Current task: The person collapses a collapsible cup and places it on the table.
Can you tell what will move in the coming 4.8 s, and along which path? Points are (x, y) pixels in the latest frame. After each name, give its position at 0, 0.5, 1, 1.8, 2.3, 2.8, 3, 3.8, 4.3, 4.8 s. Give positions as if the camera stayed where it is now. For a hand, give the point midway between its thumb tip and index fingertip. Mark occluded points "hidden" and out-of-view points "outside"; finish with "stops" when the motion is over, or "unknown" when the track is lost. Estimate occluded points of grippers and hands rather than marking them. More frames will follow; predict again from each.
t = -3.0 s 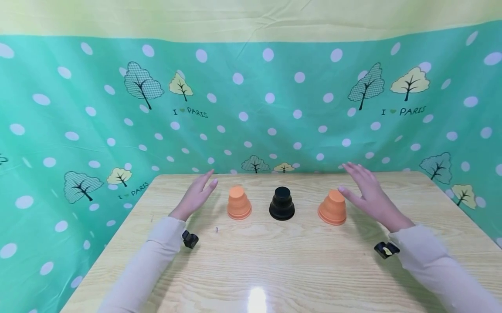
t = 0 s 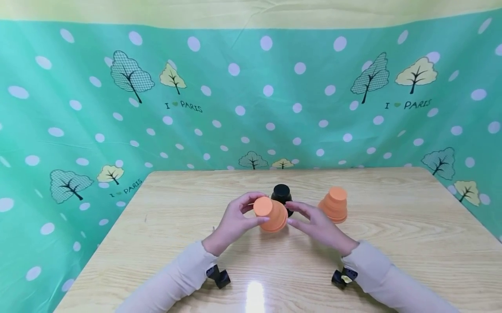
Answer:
orange collapsible cup: (271, 215) (275, 214) (277, 213) (283, 213) (283, 224) (284, 226) (285, 226) (283, 221) stops
left hand: (265, 209) (269, 209) (272, 211) (270, 207) (274, 205) (279, 212) (279, 213) (278, 210) (276, 206) (277, 205)

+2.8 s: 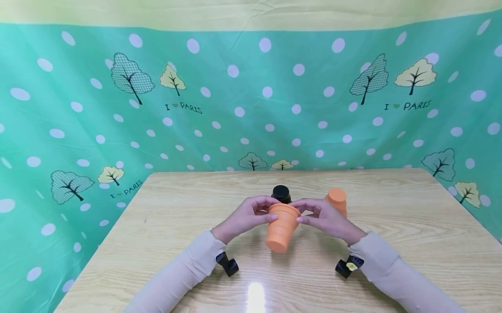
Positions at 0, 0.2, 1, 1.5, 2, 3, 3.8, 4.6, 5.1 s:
orange collapsible cup: (282, 227) (283, 227) (282, 222) (282, 219) (282, 218) (289, 209) (284, 208) (284, 215) (283, 216)
left hand: (278, 213) (278, 214) (277, 211) (275, 207) (276, 206) (276, 200) (275, 197) (276, 201) (278, 201)
right hand: (290, 215) (290, 214) (286, 210) (285, 207) (285, 207) (293, 199) (291, 199) (283, 203) (282, 205)

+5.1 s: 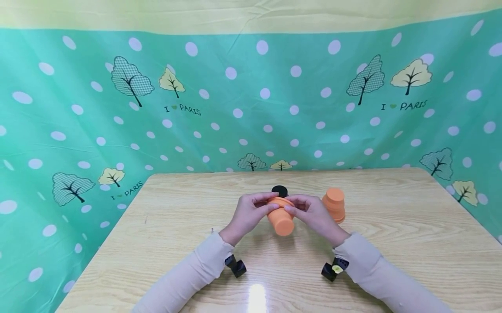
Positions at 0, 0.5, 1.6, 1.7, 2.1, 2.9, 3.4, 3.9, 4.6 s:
right hand: (280, 205) (284, 203) (289, 197) (289, 198) (288, 199) (281, 206) (281, 207) (288, 197) (287, 198)

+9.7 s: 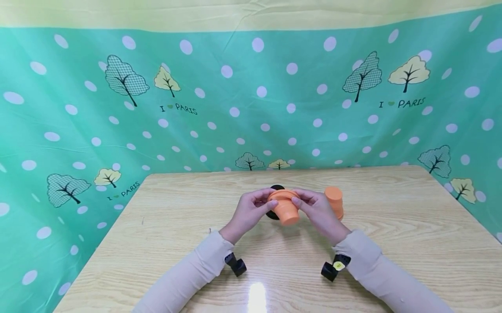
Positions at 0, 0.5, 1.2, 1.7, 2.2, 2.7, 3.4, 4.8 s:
right hand: (287, 195) (287, 197) (281, 201) (282, 202) (280, 202) (279, 203) (286, 195) (283, 197)

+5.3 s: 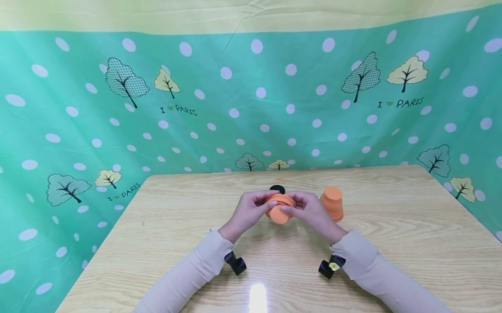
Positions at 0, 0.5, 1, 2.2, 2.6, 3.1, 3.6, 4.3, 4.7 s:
orange collapsible cup: (280, 209) (281, 207) (284, 198) (279, 201) (277, 205) (277, 208) (277, 200) stops
left hand: (276, 198) (275, 194) (274, 193) (271, 195) (272, 195) (274, 198) (267, 191) stops
right hand: (278, 205) (279, 204) (285, 195) (282, 198) (277, 202) (273, 204) (277, 195) stops

